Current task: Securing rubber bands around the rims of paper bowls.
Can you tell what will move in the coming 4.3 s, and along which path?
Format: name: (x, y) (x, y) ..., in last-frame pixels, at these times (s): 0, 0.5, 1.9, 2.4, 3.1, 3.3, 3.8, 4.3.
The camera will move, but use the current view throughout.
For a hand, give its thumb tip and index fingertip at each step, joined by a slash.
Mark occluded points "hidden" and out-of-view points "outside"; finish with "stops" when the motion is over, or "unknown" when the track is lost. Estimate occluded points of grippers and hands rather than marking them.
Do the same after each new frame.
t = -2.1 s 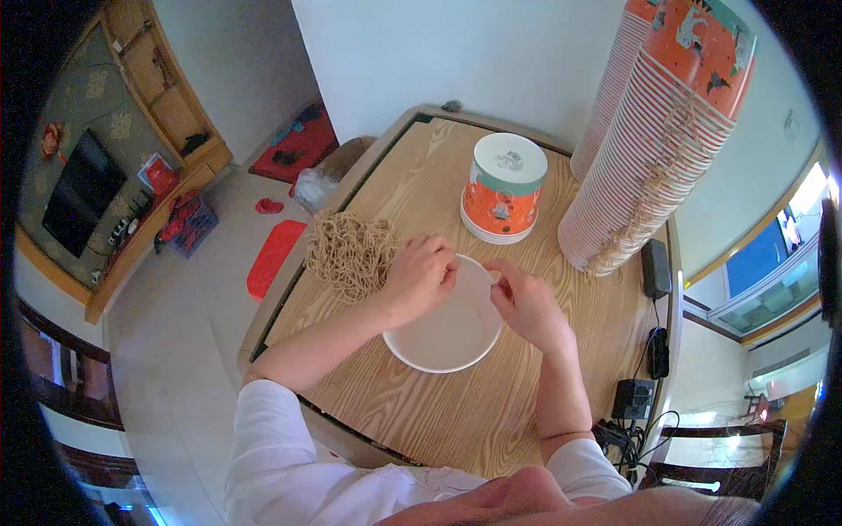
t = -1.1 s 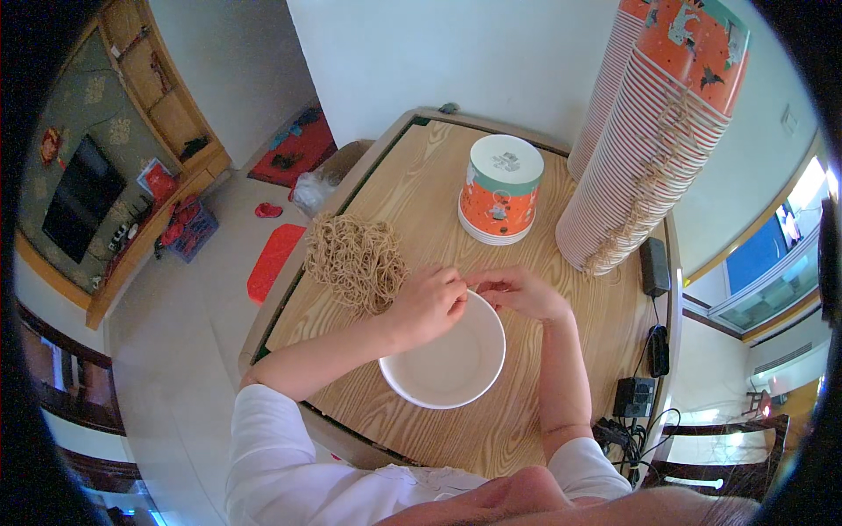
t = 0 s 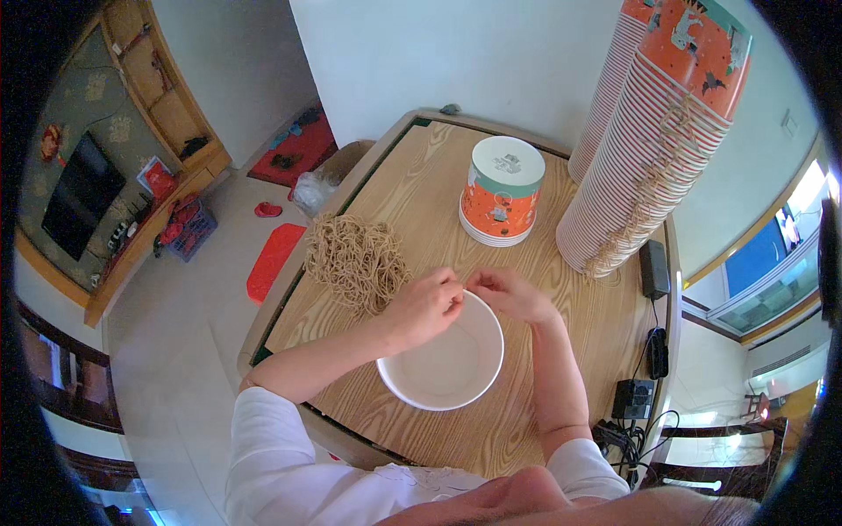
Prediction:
orange paper bucket with white interior: (441, 352) (455, 368) (461, 390) (473, 393) (486, 379) (496, 379) (490, 383) (489, 383)
strand of tan twine: hidden (470, 296) (464, 323) (479, 325) (488, 312) (498, 303) (491, 318) (497, 309)
left hand: (459, 307)/(455, 303) (459, 307)/(453, 301) (471, 303)/(475, 304) (488, 318)/(490, 325) (486, 305)/(492, 312) (495, 301)/(495, 308) (487, 306)/(486, 311) (480, 298)/(480, 302)
right hand: (471, 292)/(467, 295) (488, 274)/(486, 275) (500, 300)/(499, 296) (512, 294)/(513, 294) (504, 310)/(495, 283) (505, 300)/(501, 290) (513, 289)/(520, 304) (519, 292)/(518, 290)

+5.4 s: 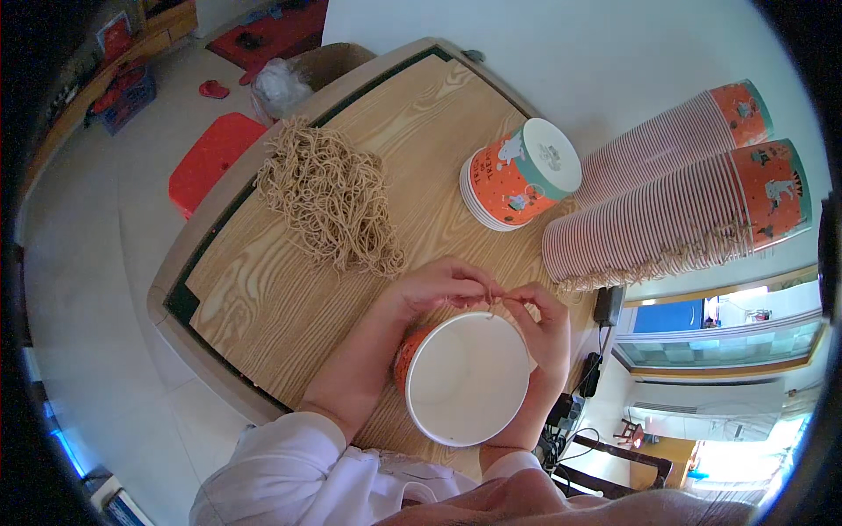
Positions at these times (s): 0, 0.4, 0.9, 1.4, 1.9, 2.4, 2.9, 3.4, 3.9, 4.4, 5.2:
orange paper bucket with white interior: (464, 377) (464, 378) (465, 378) (465, 384) (468, 383) (468, 379) (467, 379) (469, 380) (467, 378) (460, 392) (454, 405)
strand of tan twine: (491, 305) (494, 304) (495, 305) (478, 308) (474, 312) (499, 305) (501, 301) (500, 299) (493, 299) (482, 305) (470, 307)
left hand: (486, 287)/(496, 293) (489, 299)/(493, 297) (488, 302)/(492, 298) (470, 304)/(475, 299) (479, 300)/(488, 291) (481, 293)/(483, 288) (482, 294)/(488, 288) (479, 296)/(481, 292) (481, 288)/(481, 283) (474, 281)/(470, 276) (476, 290)/(475, 283)
right hand: (507, 309)/(509, 304) (505, 303)/(508, 299) (508, 304)/(506, 291) (513, 310)/(493, 318) (518, 309)/(498, 318) (514, 292)/(506, 291) (504, 298)/(515, 290) (506, 294)/(510, 283) (493, 302)/(492, 298) (494, 333)/(490, 326) (489, 339)/(487, 322)

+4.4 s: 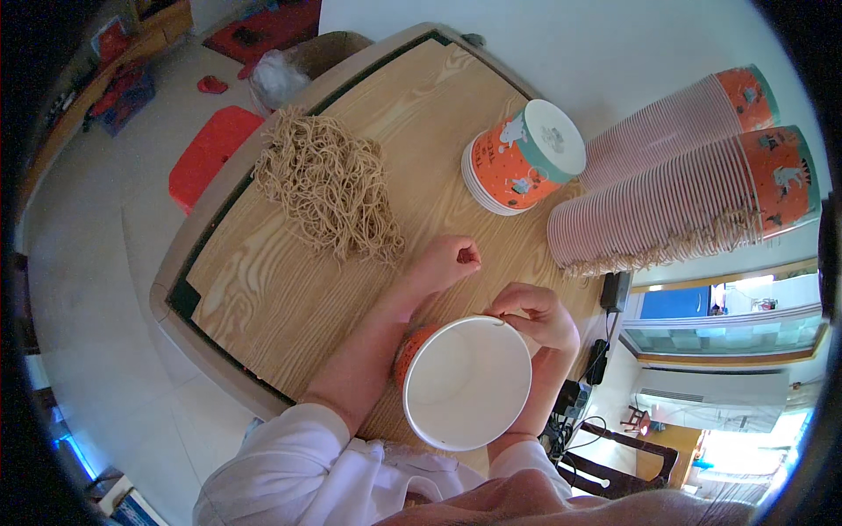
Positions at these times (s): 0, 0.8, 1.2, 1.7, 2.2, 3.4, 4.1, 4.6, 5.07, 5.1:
orange paper bucket with white interior: (464, 381) (459, 395) (472, 325) (451, 374) (451, 374) (461, 354) (461, 349) (452, 343) (441, 361) (441, 360)
strand of tan twine: (487, 292) (474, 294) (467, 285) (433, 405) (475, 349) (496, 324) (513, 306) (497, 299) (454, 351) (453, 351)
left hand: (478, 267)/(474, 263) (480, 276)/(479, 270) (392, 245)/(428, 243) (441, 385)/(450, 371) (473, 355)/(470, 344) (496, 329)/(488, 319) (505, 314)/(500, 303) (487, 301)/(477, 297) (493, 323)/(490, 319) (493, 324)/(488, 321)
right hand: (499, 321)/(495, 314) (493, 327)/(490, 309) (520, 302)/(514, 293) (469, 416)/(486, 406) (504, 352)/(513, 323) (506, 330)/(509, 317) (529, 311)/(532, 298) (508, 316)/(510, 299) (505, 330)/(507, 322) (504, 329)/(507, 322)

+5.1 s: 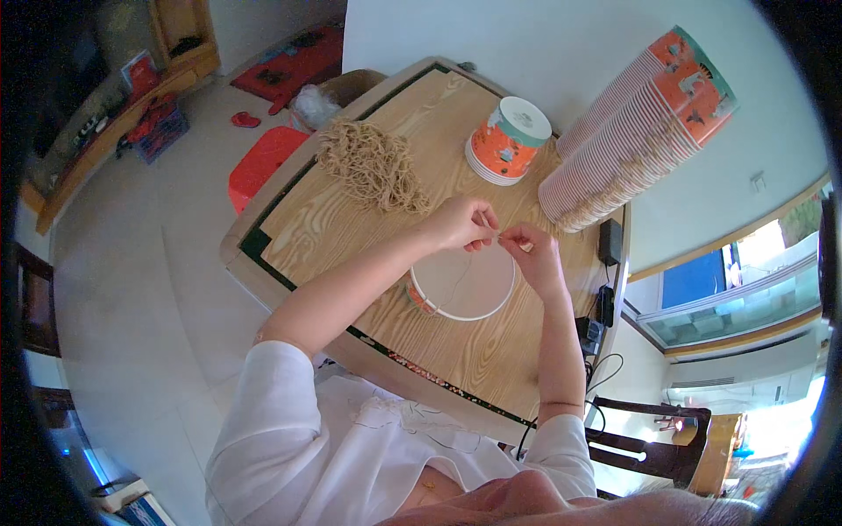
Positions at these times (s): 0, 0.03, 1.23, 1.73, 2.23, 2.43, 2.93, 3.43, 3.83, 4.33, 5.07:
strand of tan twine: (468, 263) (468, 263) (436, 286) (435, 288) (438, 283) (443, 281) (442, 278) (503, 233) (501, 232) (438, 279) (440, 280)
right hand: (504, 243)/(506, 238) (504, 243)/(505, 238) (505, 240)/(501, 233) (501, 240)/(496, 234) (507, 236)/(503, 236) (510, 234)/(507, 233) (510, 232)/(514, 217) (509, 239)/(508, 230) (511, 242)/(512, 234) (513, 239)/(516, 232) (521, 225)/(516, 231)

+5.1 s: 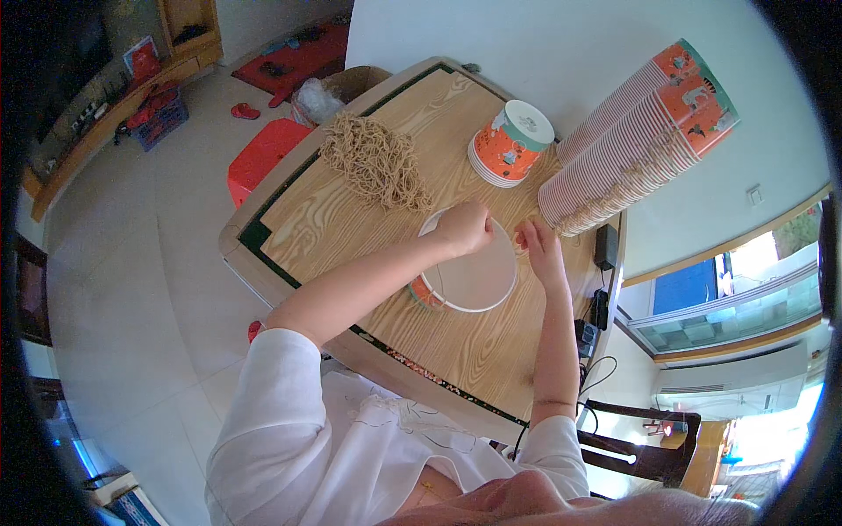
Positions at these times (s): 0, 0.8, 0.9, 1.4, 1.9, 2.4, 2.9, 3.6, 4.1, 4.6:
orange paper bucket with white interior: (464, 267) (463, 264) (463, 264) (456, 259) (465, 301) (455, 311) (460, 317) (453, 296) (443, 277) (438, 268)
strand of tan twine: (441, 279) (436, 279) (436, 279) (426, 284) (451, 317) (433, 317) (450, 332) (442, 306) (434, 287) (430, 261)
left hand: (491, 237)/(485, 232) (487, 225)/(480, 225) (487, 226)/(481, 226) (486, 217)/(486, 207) (464, 251)/(457, 242) (465, 267)/(461, 255) (484, 295)/(460, 283) (465, 236)/(458, 268) (458, 221)/(457, 247) (432, 218)/(442, 210)
right hand: (522, 228)/(517, 233) (503, 236)/(497, 228) (500, 237)/(495, 227) (502, 228)/(498, 228) (497, 245)/(489, 237) (482, 267)/(480, 261) (492, 253)/(491, 245) (487, 255)/(488, 250) (481, 250)/(482, 244) (482, 247)/(481, 239)

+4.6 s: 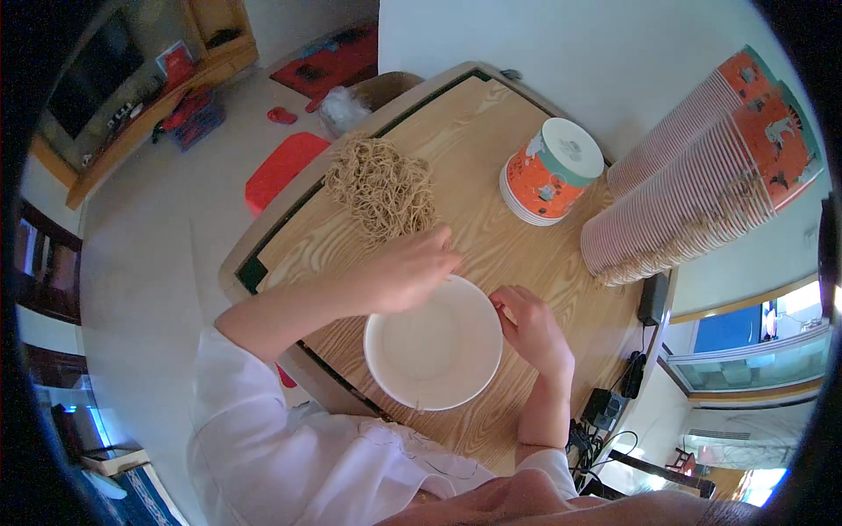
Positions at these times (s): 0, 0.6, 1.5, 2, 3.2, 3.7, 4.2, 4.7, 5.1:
orange paper bucket with white interior: (433, 342) (463, 390) stops
strand of tan twine: (428, 329) (462, 323) (459, 367) (453, 373) (456, 369) stops
left hand: (434, 278)/(447, 268) (466, 311)/(469, 308) (468, 321)/(481, 315) (478, 314)/(480, 316) (481, 316)/(488, 316) (480, 315)/(484, 311) stops

